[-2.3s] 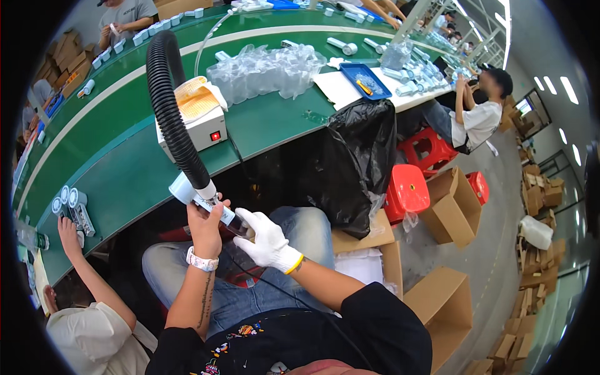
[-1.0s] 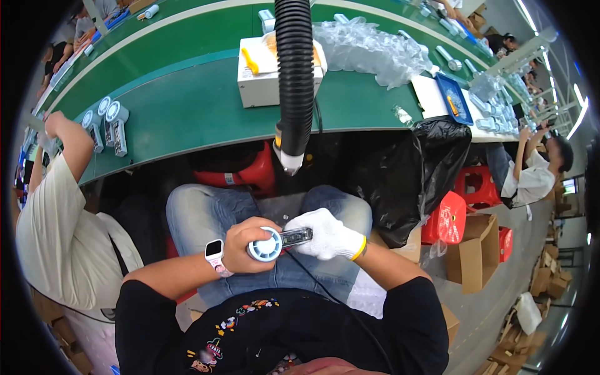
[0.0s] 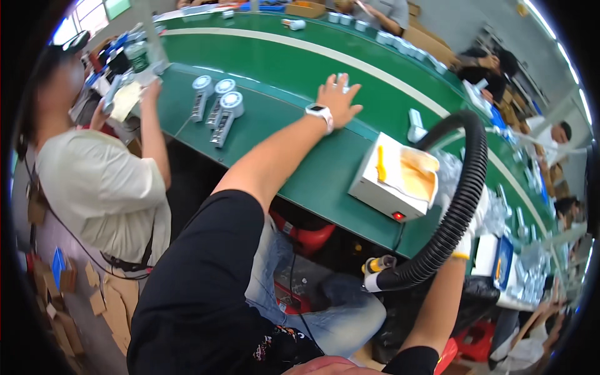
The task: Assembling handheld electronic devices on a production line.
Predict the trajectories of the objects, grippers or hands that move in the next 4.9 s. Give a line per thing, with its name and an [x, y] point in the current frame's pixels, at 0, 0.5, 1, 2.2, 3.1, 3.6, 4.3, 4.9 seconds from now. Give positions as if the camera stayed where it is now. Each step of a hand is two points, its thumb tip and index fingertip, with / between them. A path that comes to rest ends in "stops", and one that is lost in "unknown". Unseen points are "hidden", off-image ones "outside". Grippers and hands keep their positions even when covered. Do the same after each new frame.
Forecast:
light blue handheld fan: [343, 86] [329, 106] [329, 106] [329, 106] [329, 106] hidden hidden hidden
light blue handheld fan: [227, 115] [227, 115] [227, 115] [265, 113] [318, 275] [319, 280] [300, 301] [284, 345]
clear plastic handle cover: hidden [354, 261] [359, 283] [337, 269] [314, 303] [321, 297] [315, 304] [295, 343]
left hand: [356, 109]/[356, 88] [328, 237]/[346, 236] [364, 262]/[367, 258] [263, 136]/[258, 121] [321, 287]/[325, 252] [318, 275]/[320, 245] [302, 263]/[310, 270] [274, 357]/[290, 344]
right hand: [448, 195]/[456, 188] [338, 268]/[358, 251] [409, 300]/[419, 291] [331, 269]/[341, 246] [315, 291]/[340, 258] [339, 289]/[313, 282] [310, 315]/[337, 281] [287, 347]/[291, 336]

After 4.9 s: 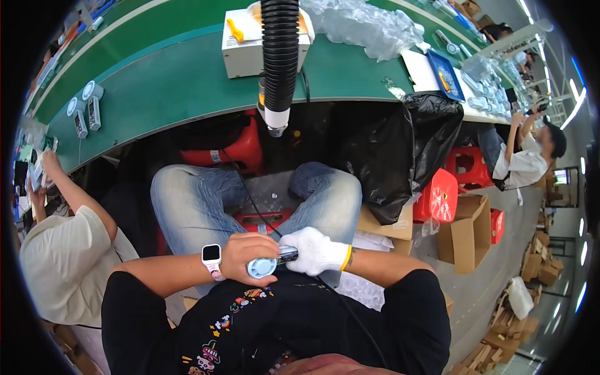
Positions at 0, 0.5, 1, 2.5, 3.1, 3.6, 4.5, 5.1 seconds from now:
light blue handheld fan: [272, 262] [176, 33] outside outside outside hidden hidden hidden
light blue handheld fan: [93, 103] [93, 103] [93, 103] [93, 103] [172, 103] [234, 133] [219, 137] [210, 147]
clear plastic handle cover: [287, 254] [183, 29] hidden hidden hidden hidden hidden hidden
clear plastic handle cover: hidden hidden hidden [263, 182] [271, 159] [280, 172] [271, 208] [275, 179]
left hand: [276, 281]/[277, 257] [158, 49]/[150, 43] [195, 53]/[207, 45] [139, 97]/[129, 86] [175, 115]/[182, 99] [246, 136]/[244, 126] [246, 158]/[239, 136] [235, 145]/[231, 145]
right hand: [286, 263]/[282, 250] [339, 60]/[345, 47] [342, 97]/[346, 90] [272, 178]/[257, 166] [286, 132]/[272, 131] [291, 170]/[292, 149] [280, 195]/[268, 166] [275, 197]/[293, 183]

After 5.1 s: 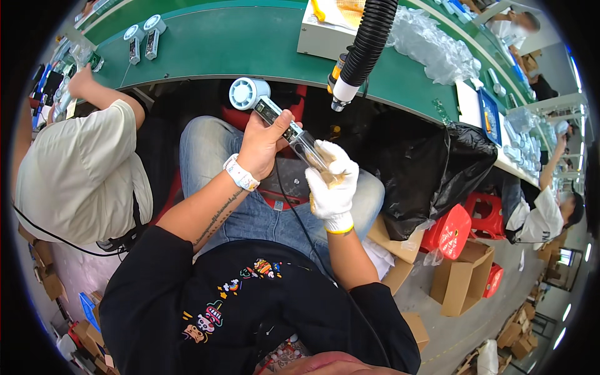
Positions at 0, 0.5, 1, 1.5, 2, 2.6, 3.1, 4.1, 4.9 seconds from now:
light blue handheld fan: [262, 106] [300, 152] [290, 163] [289, 201] [257, 155] outside outside outside hidden
light blue handheld fan: hidden hidden hidden hidden hidden hidden [146, 5] [146, 5] [300, 100]
clear plastic handle cover: [314, 156] [323, 169] [310, 176] [307, 202] [284, 164] hidden hidden hidden hidden
clear plastic handle cover: hidden hidden hidden hidden hidden hidden [303, 128] [338, 162] [305, 157]
left hand: [287, 111]/[281, 111] [281, 144]/[273, 95] [288, 158]/[285, 112] [286, 210]/[294, 192] [243, 157]/[240, 125] outside [285, 118]/[304, 109] [311, 173]/[310, 157] [294, 115]/[295, 108]
right hand: [308, 172]/[331, 164] [306, 171]/[322, 144] [320, 173]/[314, 144] [308, 213]/[302, 190] [318, 172]/[317, 147] [422, 52]/[430, 51] [294, 141]/[313, 118] [343, 163]/[362, 147] [294, 166]/[310, 139]

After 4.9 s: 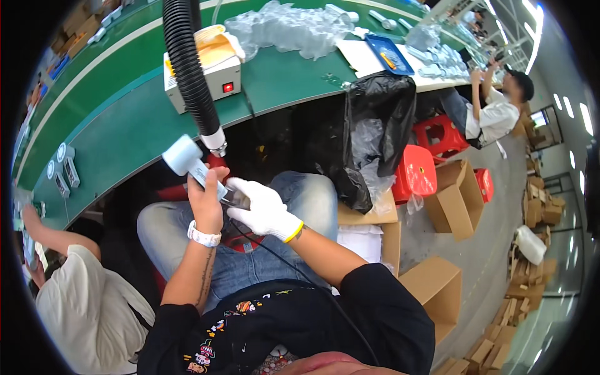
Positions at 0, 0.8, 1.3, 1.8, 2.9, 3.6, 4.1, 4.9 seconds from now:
light blue handheld fan: [68, 163] [68, 163] [68, 163] [68, 163] [68, 163] [68, 163] [68, 163] [207, 164]
light blue handheld fan: [193, 165] [207, 187] [232, 238] [117, 143] [148, 52] stops
clear plastic handle cover: [236, 200] [237, 193] [260, 233] [128, 126] hidden hidden hidden hidden
clear plastic handle cover: hidden hidden hidden hidden [227, 180] [236, 178] [232, 168] [240, 200]
left hand: [206, 171]/[206, 163] [206, 177]/[192, 152] [242, 246]/[236, 224] [112, 161]/[101, 154] [206, 186]/[212, 151] [236, 179]/[235, 160] [99, 144]/[82, 140] [225, 172]/[211, 161]
right hand: [232, 213]/[232, 181] [236, 188]/[230, 177] [261, 248]/[248, 234] [273, 132]/[274, 112] [224, 197]/[223, 171] [273, 195]/[261, 189] [223, 208]/[215, 186] [238, 214]/[241, 188]

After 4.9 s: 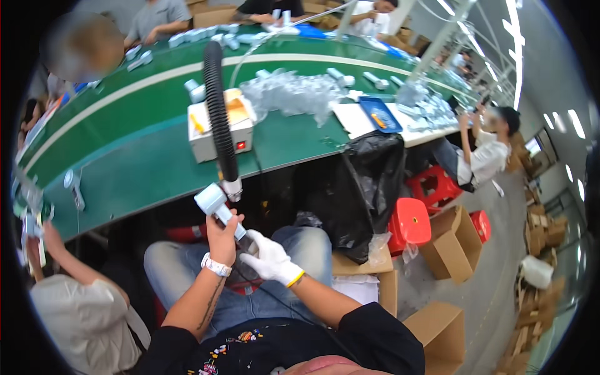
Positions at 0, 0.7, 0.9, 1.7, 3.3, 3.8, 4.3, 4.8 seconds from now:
light blue handheld fan: [219, 209] [230, 246] [233, 264] [234, 266] hidden hidden [193, 98] [193, 98]
clear plastic handle cover: [247, 244] [247, 259] [246, 267] [244, 274] hidden hidden hidden hidden
left hand: [236, 217]/[224, 206] [222, 254]/[217, 218] [226, 255]/[219, 232] [229, 281]/[218, 254] unknown
right hand: [245, 256]/[249, 234] [245, 258]/[232, 247] [249, 280]/[238, 268] [254, 283]/[239, 261] [276, 247]/[277, 244] [272, 252]/[274, 248] [275, 249]/[276, 244] [278, 249]/[279, 245]

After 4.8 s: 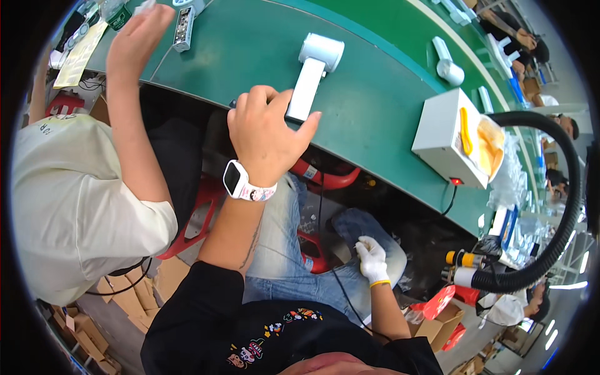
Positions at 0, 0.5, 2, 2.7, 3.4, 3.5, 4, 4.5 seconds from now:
light blue handheld fan: [313, 71] [350, 99] [386, 255] [386, 249] [400, 250] [402, 250] [403, 246] [384, 248]
left hand: [301, 113]/[288, 92] [303, 126]/[309, 96] [356, 255]/[367, 220] [357, 245]/[365, 215] [365, 245]/[378, 217] [366, 246]/[379, 217] [367, 243]/[380, 214] [348, 252]/[351, 232]
right hand: [358, 244]/[360, 237] [353, 241]/[355, 238] [410, 250]/[388, 240] [418, 250]/[391, 234] [426, 247]/[406, 229] [428, 246]/[407, 229] [429, 245]/[408, 225] [422, 245]/[396, 226]

